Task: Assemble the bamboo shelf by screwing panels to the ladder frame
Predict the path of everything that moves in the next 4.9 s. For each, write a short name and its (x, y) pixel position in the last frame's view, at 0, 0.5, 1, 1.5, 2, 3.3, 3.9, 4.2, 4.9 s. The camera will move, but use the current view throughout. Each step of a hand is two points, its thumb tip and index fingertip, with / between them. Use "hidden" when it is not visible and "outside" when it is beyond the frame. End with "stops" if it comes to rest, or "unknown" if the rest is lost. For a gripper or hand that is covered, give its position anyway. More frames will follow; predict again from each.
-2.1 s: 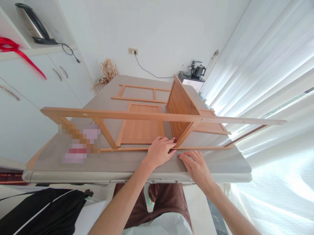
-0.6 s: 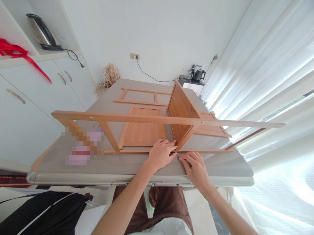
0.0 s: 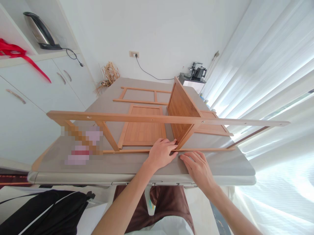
small metal hex key: (179, 156) (179, 156) (178, 155) (179, 156) (179, 155) (188, 156) (184, 155) (181, 156) (179, 154)
right hand: (186, 159)/(181, 158) (187, 159)/(181, 159) (185, 158)/(180, 158) (183, 158)/(181, 158) (184, 158)/(180, 156) (190, 157)/(188, 158) (187, 158)/(184, 157) (184, 157)/(182, 158) (182, 155)/(181, 157)

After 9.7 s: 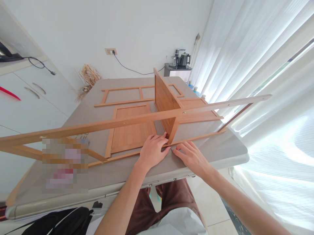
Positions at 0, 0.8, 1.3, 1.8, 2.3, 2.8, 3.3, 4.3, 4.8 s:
right hand: (180, 153)/(176, 155) (178, 152)/(174, 153) (180, 152)/(174, 152) (177, 152)/(174, 153) (177, 152)/(174, 154) (180, 153)/(175, 154) (179, 153)/(173, 154) (178, 154)/(171, 152) (176, 155)/(169, 153)

